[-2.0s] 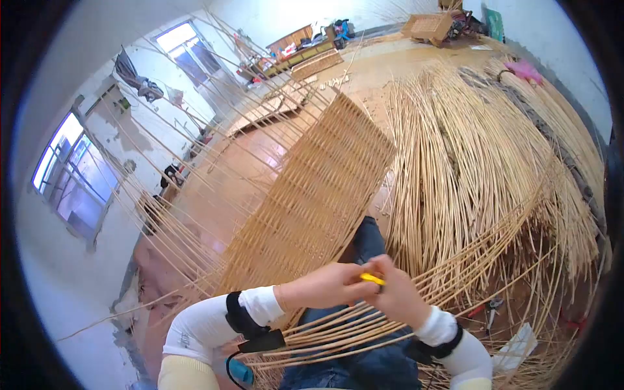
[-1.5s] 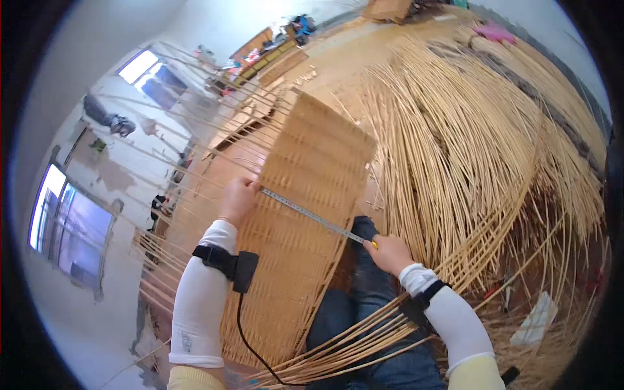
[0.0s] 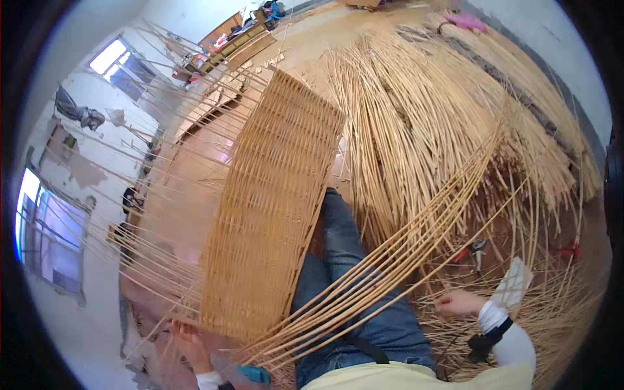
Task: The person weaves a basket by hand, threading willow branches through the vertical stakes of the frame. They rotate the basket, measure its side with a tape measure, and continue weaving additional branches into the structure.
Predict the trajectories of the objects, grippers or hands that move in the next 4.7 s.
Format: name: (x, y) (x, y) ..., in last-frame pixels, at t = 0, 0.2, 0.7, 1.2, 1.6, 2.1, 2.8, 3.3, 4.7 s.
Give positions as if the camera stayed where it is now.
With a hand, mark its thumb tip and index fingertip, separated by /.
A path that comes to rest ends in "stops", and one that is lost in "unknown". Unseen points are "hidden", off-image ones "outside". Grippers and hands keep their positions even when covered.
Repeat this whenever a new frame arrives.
woven willow basket: (268, 205) (264, 210) (252, 219) (252, 220) (262, 219) (274, 214) stops
bunch of willow branches: (400, 258) (400, 258) (400, 258) (419, 243) (428, 266) (428, 262) (435, 257) (444, 256) (397, 308)
long willow branch: hidden hidden hidden hidden hidden hidden (424, 190) (381, 176) (327, 208)
left hand: (169, 326)/(176, 321) (173, 319)/(187, 318) (169, 325)/(186, 328) (185, 213)/(206, 219) (239, 205)/(250, 204) (284, 182)/(279, 162) (354, 317)/(348, 316) (355, 337)/(350, 331) (298, 297)/(303, 299)
right hand: (438, 311)/(439, 314) (455, 327)/(455, 326) (421, 298)/(418, 287) (394, 256)/(382, 255) (403, 274)/(394, 277) (398, 216)/(399, 199) (426, 203)/(427, 204) (375, 188)/(372, 193) (304, 230)/(307, 226)

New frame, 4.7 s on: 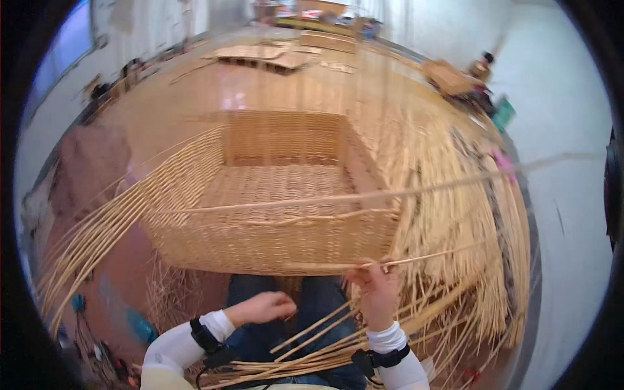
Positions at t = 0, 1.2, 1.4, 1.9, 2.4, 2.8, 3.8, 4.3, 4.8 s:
woven willow basket: (273, 195) (263, 203) (265, 198) (266, 208) (252, 208) (257, 211) (255, 212) (255, 212) (283, 206)
long willow branch: (409, 259) (317, 226) (276, 187) (354, 217) (341, 234) (364, 235) (387, 242) (371, 213) (436, 245)
left hand: (295, 308)/(290, 310) (263, 229)/(254, 229) (264, 219)/(256, 221) (264, 222)/(251, 229) (222, 216)/(206, 223) (270, 230)/(261, 229) (325, 225)/(311, 221) (340, 229)/(325, 229) (359, 231)/(342, 228)
right hand: (375, 263)/(376, 260) (324, 222)/(335, 216) (283, 177)/(286, 149) (355, 212)/(356, 203) (304, 231)/(305, 221) (341, 235)/(349, 227) (395, 239)/(393, 229) (391, 178)/(393, 172) (454, 240)/(444, 238)

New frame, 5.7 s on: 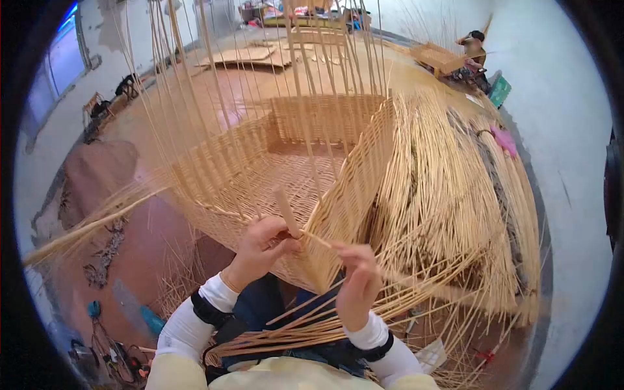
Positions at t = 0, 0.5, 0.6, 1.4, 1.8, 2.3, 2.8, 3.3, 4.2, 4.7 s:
woven willow basket: (288, 190) (274, 183) (269, 180) (223, 196) (238, 186) (222, 187) (221, 190) (227, 189) (236, 190) (238, 190)
long willow branch: (341, 251) (313, 190) (300, 180) (244, 188) (211, 203) (253, 188) (242, 197) (186, 173) (278, 168) (300, 160)
left hand: (294, 245)/(297, 232) (275, 248)/(265, 233) (254, 240)/(246, 218) (162, 249)/(155, 240) (201, 232)/(194, 241) (178, 224)/(173, 236) (161, 213)/(160, 218) (196, 216)/(193, 222) (243, 187)/(234, 196) (248, 183)/(237, 191)
right hand: (370, 266)/(344, 252) (310, 194)/(305, 207) (289, 186)/(287, 202) (237, 193)/(240, 191) (209, 198)/(203, 181) (245, 192)/(245, 190) (223, 203)/(220, 205) (169, 147)/(160, 133) (274, 163)/(273, 150) (305, 157)/(308, 151)

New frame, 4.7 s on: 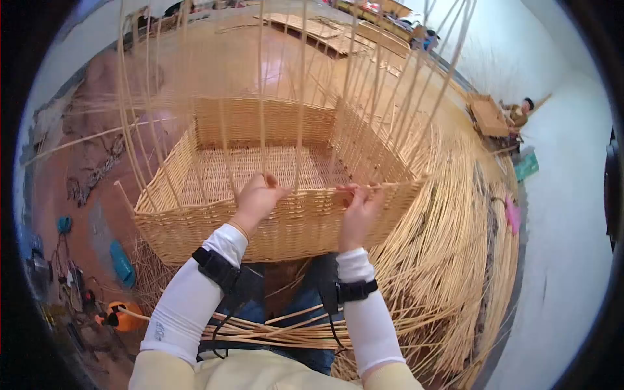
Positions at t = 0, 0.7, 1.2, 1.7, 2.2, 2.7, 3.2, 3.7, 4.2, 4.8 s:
woven willow basket: (273, 185) (290, 186) (313, 203) (366, 239) (379, 251) (306, 188) (269, 169) (283, 165) (283, 173) (298, 182)
long willow branch: (312, 308) (346, 303) (374, 295) (372, 303) (424, 309) (402, 279) (352, 244) (371, 232) (393, 231) (405, 235)
left hand: (290, 186)/(273, 187) (118, 171)/(119, 161) (151, 160)/(152, 151) (357, 205)/(348, 213) (329, 347)/(326, 343) (251, 210)/(242, 200) (237, 200)/(238, 187) (275, 198)/(267, 192) (273, 194)/(261, 194) (306, 205)/(300, 199)
right hand: (364, 189)/(367, 181) (345, 291)/(349, 283) (370, 298)/(382, 296) (382, 310)/(379, 306) (439, 323)/(435, 319) (380, 272)/(384, 274) (314, 222)/(317, 225) (323, 209)/(334, 205) (354, 214)/(371, 201) (360, 229)/(366, 220)

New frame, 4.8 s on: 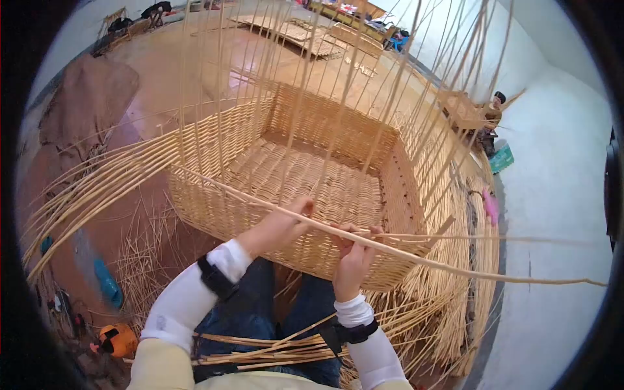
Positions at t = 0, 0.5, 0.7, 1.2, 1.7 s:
woven willow basket: (297, 190) (298, 182) (298, 186) (303, 203) (304, 201)
long willow branch: (405, 236) (371, 144) (405, 228) (439, 279) (430, 178)
left hand: (309, 213)/(301, 208) (323, 216)/(309, 216) (319, 218)/(302, 216) (358, 241)/(353, 232) (368, 240)/(351, 240)
right hand: (365, 234)/(370, 225) (371, 158)/(385, 135) (406, 207)/(419, 191) (410, 263)/(408, 254) (428, 190)/(442, 172)

